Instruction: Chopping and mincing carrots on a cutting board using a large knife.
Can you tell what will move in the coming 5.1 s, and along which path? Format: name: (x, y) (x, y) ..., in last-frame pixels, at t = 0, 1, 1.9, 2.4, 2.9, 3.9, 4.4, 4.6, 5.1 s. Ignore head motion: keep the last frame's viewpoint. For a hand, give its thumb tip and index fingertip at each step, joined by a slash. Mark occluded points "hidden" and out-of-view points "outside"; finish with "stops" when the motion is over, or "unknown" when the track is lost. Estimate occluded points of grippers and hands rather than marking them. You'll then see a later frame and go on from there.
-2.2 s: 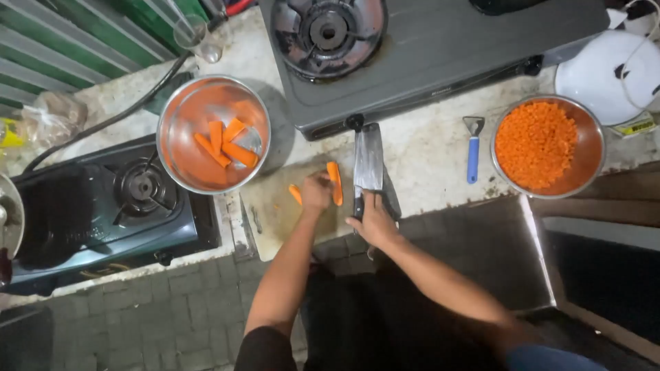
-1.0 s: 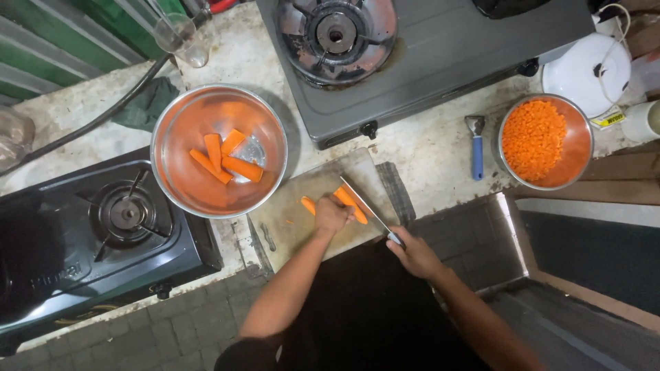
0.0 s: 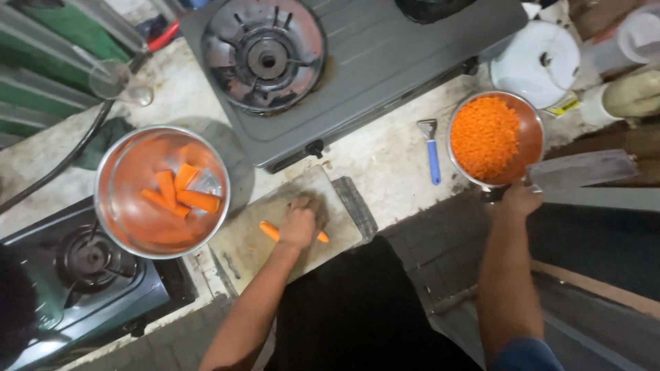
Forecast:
steel cleaver: (572, 172) (451, 213) (451, 189) (328, 224) (329, 231) (312, 236) (310, 238) (310, 239) (302, 232)
steel bowl of diced carrots: (496, 139) (382, 205) stops
large steel bowl of carrot chunks: (162, 192) (162, 192) (196, 179) stops
peeled carrot piece: (312, 227) (303, 229) (303, 229) (305, 230) (308, 236) stops
peeled carrot piece: (271, 231) (283, 238) (270, 230) stops
left hand: (321, 218)/(319, 207) (296, 255)/(267, 224) (244, 227)/(241, 215) (325, 250)/(295, 210) (324, 254)/(295, 216) (302, 245)/(304, 239) stops
right hand: (507, 171)/(524, 173) (393, 233)/(414, 232) (414, 224)/(407, 236) (343, 261)/(346, 251) (342, 265)/(348, 253) (328, 268)/(331, 260) (329, 271)/(333, 263) (329, 272)/(334, 262) (321, 258)/(331, 264)

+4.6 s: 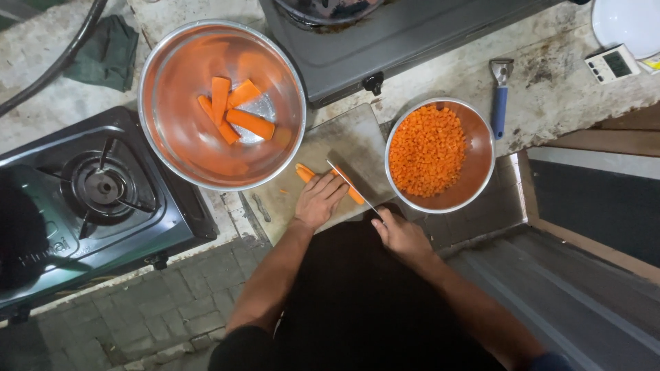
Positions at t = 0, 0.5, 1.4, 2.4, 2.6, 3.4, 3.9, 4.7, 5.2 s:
steel cleaver: (354, 188) (346, 179) (355, 189) (354, 184) (354, 186) (342, 165) (384, 180) (382, 179) (372, 181)
peeled carrot piece: (349, 188) (348, 184) (348, 185) (347, 186) (347, 185) (346, 188) (353, 192) (342, 171) (342, 168)
left hand: (346, 193)/(349, 187) (343, 193)/(347, 184) (343, 191)/(346, 187) (343, 192)/(347, 188) (342, 192)/(346, 188) (343, 193)/(346, 189) (347, 192)/(360, 175) (337, 188)/(319, 163) (332, 186)/(322, 161)
right hand: (374, 225)/(378, 214) (368, 209)/(376, 216) (375, 220)/(385, 222) (372, 215)/(383, 216) (369, 217)/(381, 219) (360, 199)/(369, 197) (393, 213)/(399, 213) (383, 223)/(394, 218) (380, 221)/(389, 219)

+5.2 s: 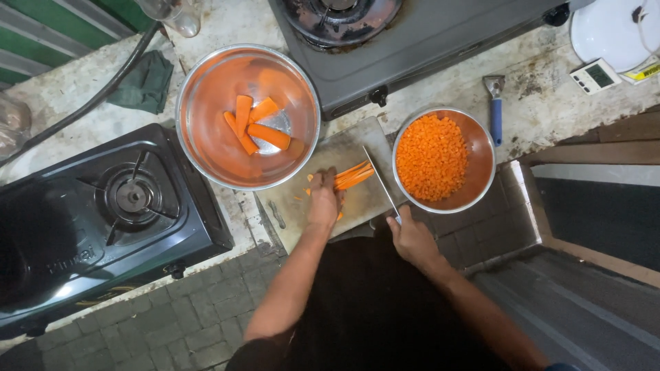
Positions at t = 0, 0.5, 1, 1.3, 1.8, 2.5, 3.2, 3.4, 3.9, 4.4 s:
steel cleaver: (382, 184) (385, 182) (370, 212) (368, 217) (379, 212) (342, 208) (330, 197) (338, 204) (329, 203) (338, 196)
peeled carrot piece: (311, 178) (313, 179) (323, 192) (323, 192) (327, 198) (332, 209) stops
peeled carrot piece: (324, 204) (324, 204) (327, 210) (327, 220) (296, 214) stops
left hand: (344, 193)/(334, 170) (345, 186)/(344, 174) (318, 200)/(315, 186) (320, 222)/(316, 213) (316, 193)/(322, 184) (333, 215)/(330, 209) (334, 216)/(329, 210) (333, 214)/(329, 209) (332, 211)/(327, 207) (335, 221)/(334, 217)
right hand: (390, 221)/(400, 221) (392, 218)/(400, 219) (395, 242)/(405, 240) (392, 246)/(401, 245) (398, 243)/(407, 244) (366, 237)/(375, 239) (351, 222)/(361, 217) (360, 230)/(372, 227) (350, 225)/(362, 226) (359, 225)/(371, 224)

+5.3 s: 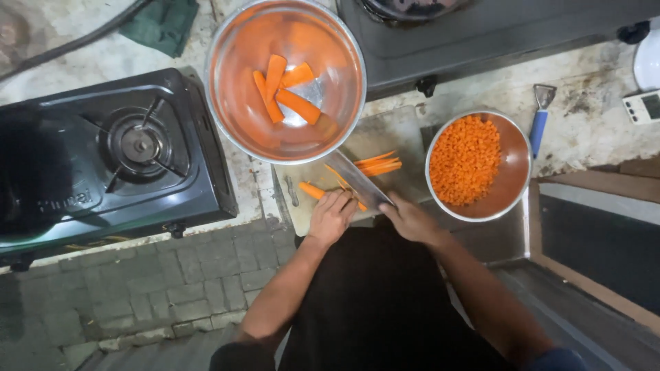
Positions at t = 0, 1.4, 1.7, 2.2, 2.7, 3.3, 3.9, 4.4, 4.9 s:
steel cleaver: (359, 181) (418, 185) (418, 180) (417, 171) (409, 173) (406, 172) (407, 168) (408, 175) (431, 163)
steel bowl of diced carrots: (478, 166) (478, 166) (478, 166) (478, 166) (478, 166) (478, 166) (478, 166) (478, 166) (506, 146)
peeled carrot piece: (349, 191) (374, 186) (380, 180) (383, 180) (384, 178) (386, 181) (388, 181) (378, 184) (378, 184)
peeled carrot piece: (312, 191) (312, 191) (312, 191) (312, 191) (312, 191) (312, 191) (312, 191) (326, 201) (323, 201)
left hand: (357, 204)/(356, 202) (367, 193)/(359, 182) (372, 187)/(362, 175) (383, 192)/(367, 168) (381, 186)/(375, 162) (384, 187)/(382, 172) (388, 186)/(387, 177) (335, 205)/(339, 194) (337, 207)/(344, 200)
right hand: (380, 206)/(387, 197) (421, 222)/(428, 229) (417, 217)/(424, 223) (415, 208)/(421, 210) (413, 210)/(419, 213) (406, 209)/(413, 213) (407, 206)/(415, 210) (417, 211)/(425, 210) (450, 199)/(452, 197)

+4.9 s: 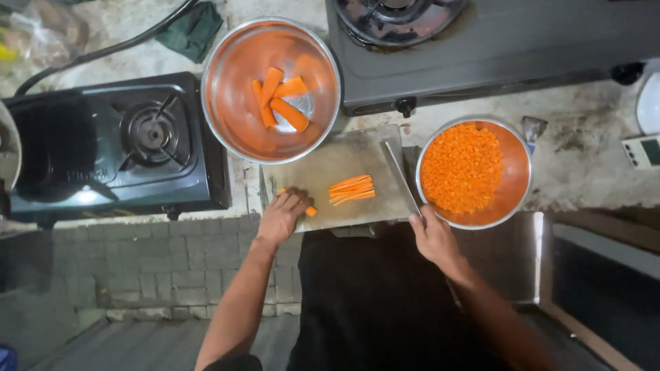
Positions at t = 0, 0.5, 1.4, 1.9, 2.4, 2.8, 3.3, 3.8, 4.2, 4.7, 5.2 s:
steel cleaver: (401, 179) (342, 220) (378, 170) (368, 167) (368, 168) (370, 161) (368, 174) (363, 158) (365, 175) (361, 161) (360, 177)
peeled carrot piece: (351, 187) (351, 187) (363, 182) (366, 182) (365, 183) (365, 186) (362, 185) (359, 185) (356, 184) stops
left hand: (303, 208)/(312, 203) (300, 217)/(306, 210) (362, 195)/(362, 182) (360, 196)/(361, 186) (359, 196)/(363, 187) (358, 198)/(362, 188) (355, 193)/(356, 192) (348, 197)/(347, 193) (349, 192)/(349, 191) stops
right hand: (414, 217)/(420, 216) (370, 249)/(380, 246) (380, 207)/(388, 210) (372, 206)/(382, 211) (374, 205)/(378, 213) (374, 206)/(382, 204) (373, 212)/(379, 215) (368, 203)/(377, 201) (367, 215)/(376, 217) (366, 205)/(375, 205) (365, 219)/(378, 209)

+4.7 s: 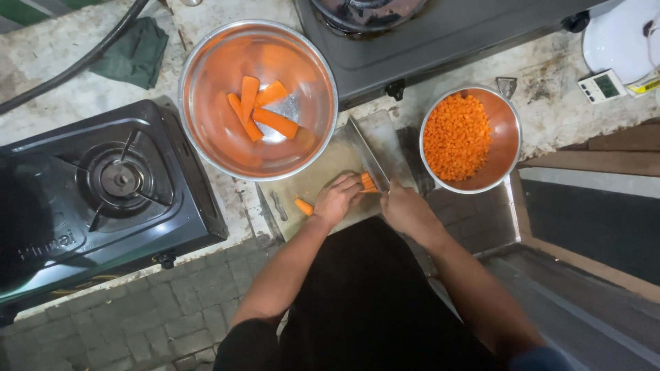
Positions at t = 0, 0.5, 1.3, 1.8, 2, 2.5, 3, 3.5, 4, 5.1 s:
steel cleaver: (368, 155) (371, 171) (368, 160) (365, 161) (362, 155) (368, 173) (358, 153) (364, 173) (362, 159) (363, 172)
right hand: (386, 196)/(393, 194) (389, 210)/(396, 197) (386, 201)/(392, 196) (379, 199)/(383, 201) (376, 194)/(382, 194) (384, 212)/(390, 212) (376, 195)/(382, 185) (377, 211)/(385, 213) (386, 197)/(390, 189) (386, 210)/(390, 211)

